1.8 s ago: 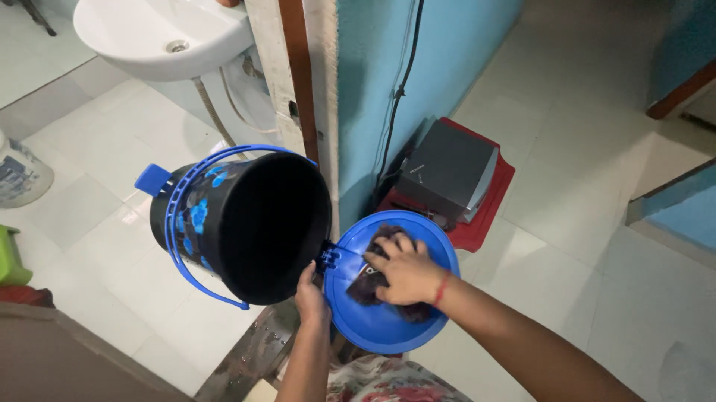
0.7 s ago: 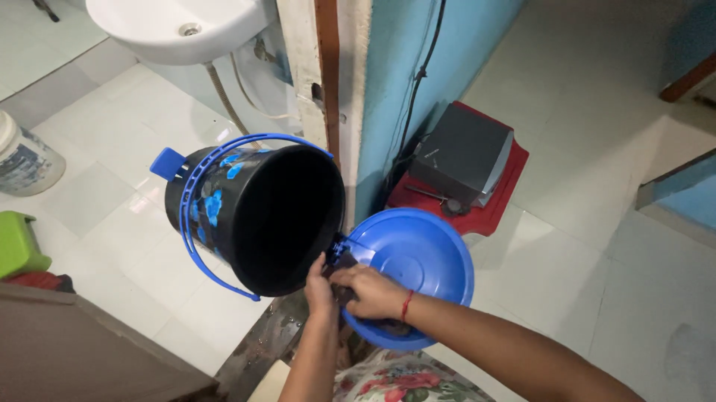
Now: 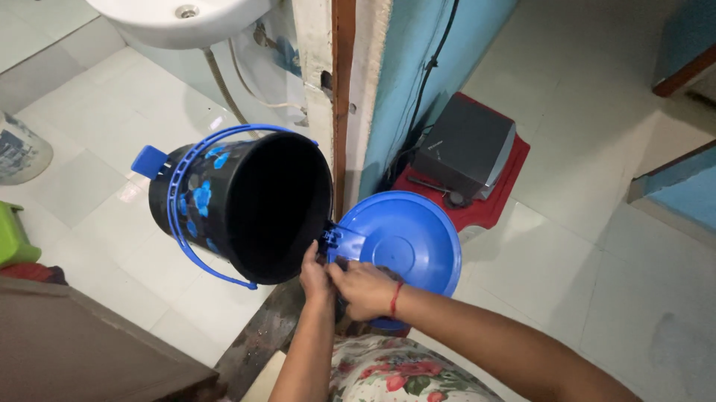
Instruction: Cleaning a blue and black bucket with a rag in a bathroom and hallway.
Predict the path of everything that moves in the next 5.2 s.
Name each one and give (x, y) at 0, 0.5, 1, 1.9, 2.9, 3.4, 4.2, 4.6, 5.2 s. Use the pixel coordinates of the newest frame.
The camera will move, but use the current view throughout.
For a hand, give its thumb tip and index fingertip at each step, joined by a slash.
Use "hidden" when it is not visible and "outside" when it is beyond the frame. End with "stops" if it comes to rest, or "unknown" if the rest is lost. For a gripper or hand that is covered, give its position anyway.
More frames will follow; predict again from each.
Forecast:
black pedal bucket with blue lid: (248, 205) (220, 201) (247, 199) (225, 199) (234, 206) (231, 214) (252, 205) (224, 204) (254, 214)
dark grey-brown rag: (356, 293) (439, 268) (432, 207) (445, 249) (355, 302) (385, 244) (362, 307) (404, 312) (374, 213)
left hand: (314, 242)/(325, 249) (295, 238)/(306, 236) (308, 241)/(315, 238) (295, 242)/(302, 242) (297, 247)/(306, 246) (297, 245)/(304, 246) (311, 244)/(317, 248) (291, 243)/(298, 246) (299, 255)/(303, 256)
right hand: (353, 304)/(338, 273) (407, 306)/(390, 289) (386, 218)/(384, 201) (408, 218)/(400, 217) (354, 304)/(330, 281) (381, 226)/(372, 207) (354, 299)/(337, 291) (392, 305)/(385, 310) (361, 214)/(351, 204)

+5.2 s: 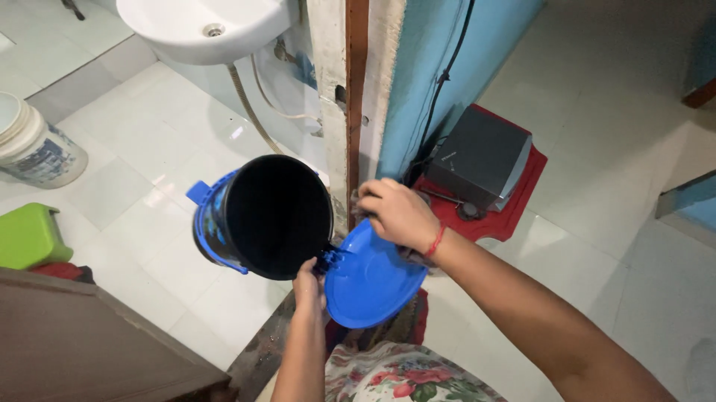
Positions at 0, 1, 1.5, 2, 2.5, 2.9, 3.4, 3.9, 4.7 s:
black pedal bucket with blue lid: (268, 218) (361, 220) (359, 251) (386, 263) (406, 252) (425, 244) (458, 230) (469, 223) (479, 226)
dark grey-brown rag: (386, 218) (355, 250) (348, 290) (370, 253) (388, 278) (422, 208) (418, 211) (457, 192) (459, 227)
left hand: (311, 259)/(315, 260) (349, 283)/(352, 283) (343, 311)/(346, 308) (363, 320)/(364, 315) (380, 308)/(380, 309) (391, 292)/(393, 286) (414, 274)/(413, 254) (422, 257)/(421, 233) (428, 260)/(430, 251)
right hand: (373, 219)/(364, 209) (367, 276)/(358, 240) (363, 313)/(360, 295) (364, 251)/(371, 235) (394, 294)/(384, 274) (422, 225)/(425, 221) (415, 229)/(402, 213) (452, 211)/(472, 188) (451, 238)/(448, 231)

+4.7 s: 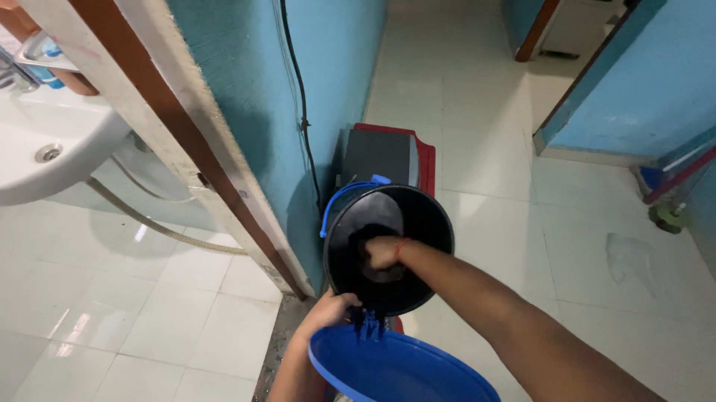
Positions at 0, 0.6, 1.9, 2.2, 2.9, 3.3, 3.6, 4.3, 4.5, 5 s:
black pedal bucket with blue lid: (388, 248) (400, 239) (410, 224) (397, 225) (416, 225) (419, 225) (418, 227) (410, 239) stops
dark grey-brown rag: (375, 255) (365, 243) (381, 233) (387, 204) (392, 199) (395, 210) (379, 226) (383, 204) (389, 202) (372, 269)
left hand: (356, 301)/(357, 290) (368, 286)/(365, 268) (375, 277)/(378, 262) (369, 280)/(367, 261) (379, 277)/(370, 242) (393, 284)/(382, 255) (389, 286)/(378, 260) (385, 290)/(385, 274) (382, 295)/(377, 274) (378, 295)/(380, 268)
right hand: (371, 268)/(368, 262) (376, 268)/(366, 254) (376, 238)/(376, 232) (386, 224)/(385, 216) (393, 205)/(398, 181) (376, 219)/(402, 198) (376, 227)/(388, 223) (370, 175)/(386, 176) (392, 170)/(400, 173) (354, 280)/(362, 255)

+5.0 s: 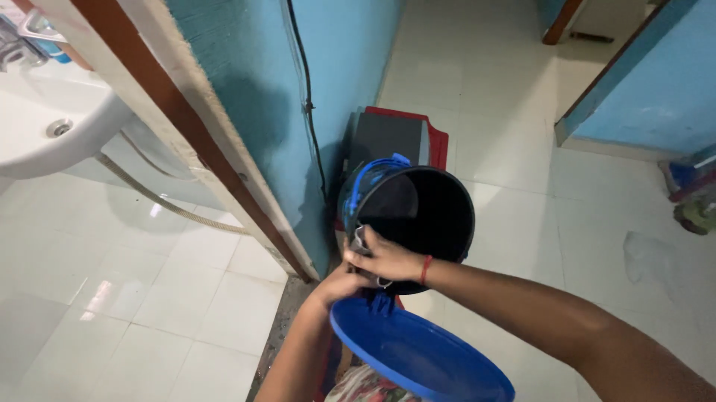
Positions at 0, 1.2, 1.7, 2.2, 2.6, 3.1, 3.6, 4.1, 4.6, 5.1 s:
black pedal bucket with blue lid: (407, 223) (369, 209) (393, 227) (371, 200) (389, 201) (466, 195) (535, 235) (588, 252) (564, 299) (579, 286)
dark grey-brown rag: (367, 255) (418, 187) (381, 172) (432, 182) (461, 181) (543, 186) (619, 238) (638, 246) (653, 265) (587, 274)
left hand: (373, 281)/(378, 254) (337, 249)/(314, 225) (355, 267)/(340, 228) (343, 249)/(334, 232) (352, 235)/(360, 240) (372, 255)/(382, 257) (501, 249)/(471, 199) (551, 255)/(594, 213) (520, 266)/(513, 254) (543, 269)/(524, 225)
right hand: (348, 264)/(358, 240) (429, 209)/(418, 202) (399, 183)/(376, 164) (427, 198)/(443, 164) (455, 191)/(460, 168) (530, 195)/(544, 177) (608, 237)/(619, 225) (638, 238)/(640, 235) (611, 285)/(635, 259) (550, 307)/(574, 273)

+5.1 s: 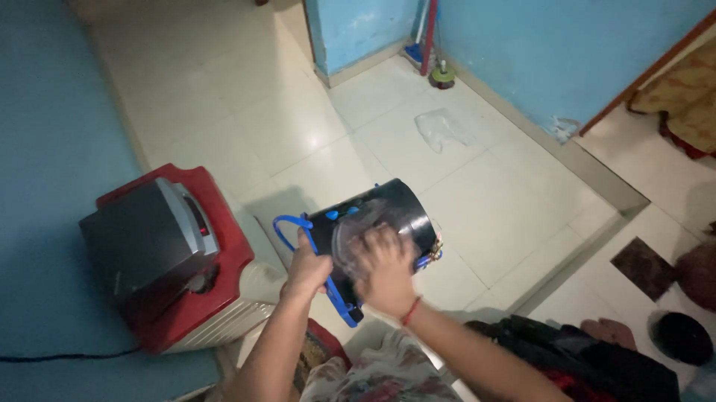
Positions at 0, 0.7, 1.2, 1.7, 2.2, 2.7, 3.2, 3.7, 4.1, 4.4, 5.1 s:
black pedal bucket with blue lid: (369, 243) (317, 257) (308, 280) (325, 316) (321, 297) (304, 285) (309, 249) (311, 229) (302, 254) (309, 260) (287, 256)
dark grey-brown rag: (364, 234) (324, 245) (306, 259) (314, 281) (339, 261) (335, 265) (366, 253) (376, 276) (415, 253) (313, 256) (332, 256)
left hand: (332, 256)/(297, 224) (277, 278)/(250, 244) (253, 290)/(243, 245) (284, 294)/(278, 265) (278, 291)/(271, 252) (251, 281)/(246, 248) (253, 262)/(240, 227) (247, 225)/(238, 217) (236, 229)/(227, 212) (253, 235)/(245, 219) (232, 238)/(219, 218)
right hand: (358, 285)/(353, 243) (317, 294)/(318, 249) (291, 306)/(286, 271) (297, 340)/(285, 304) (312, 280)/(324, 248) (314, 311)/(311, 274) (358, 242)/(361, 243) (371, 279)/(368, 252) (410, 266)/(421, 238) (282, 299)/(285, 256) (307, 288)/(321, 252)

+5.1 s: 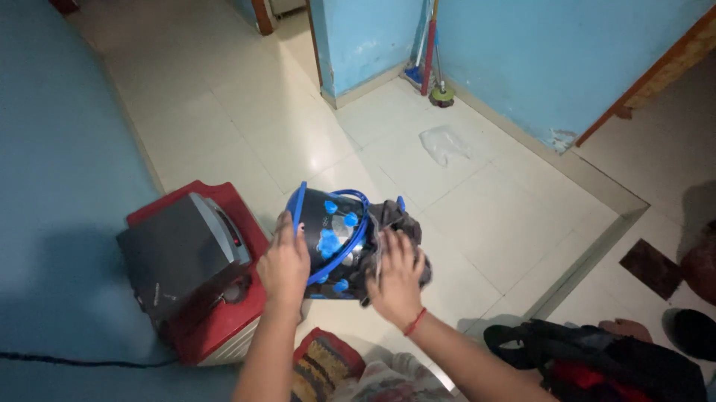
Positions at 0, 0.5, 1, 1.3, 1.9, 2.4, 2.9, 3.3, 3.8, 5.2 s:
black pedal bucket with blue lid: (349, 246) (356, 267) (362, 265) (360, 270) (360, 264) (363, 270) (359, 275) (337, 297) (313, 269) (323, 263)
dark grey-brown rag: (392, 243) (362, 219) (362, 242) (357, 218) (381, 213) (399, 233) (375, 225) (352, 246) (335, 276) (388, 276)
left hand: (300, 230)/(285, 213) (315, 242)/(304, 218) (312, 239)/(304, 218) (316, 239)/(306, 222) (319, 248)/(313, 225) (337, 256)/(312, 217) (314, 252)/(298, 233) (291, 261)/(281, 245) (258, 262)/(245, 253) (257, 253)/(247, 237)
right hand: (369, 275)/(381, 240) (347, 262)/(346, 223) (323, 269)/(330, 256) (361, 221)/(357, 212) (365, 203)/(363, 195) (377, 210)/(374, 207) (382, 201)/(373, 196) (352, 259)/(355, 233) (334, 315)/(323, 283) (394, 239)/(380, 246)

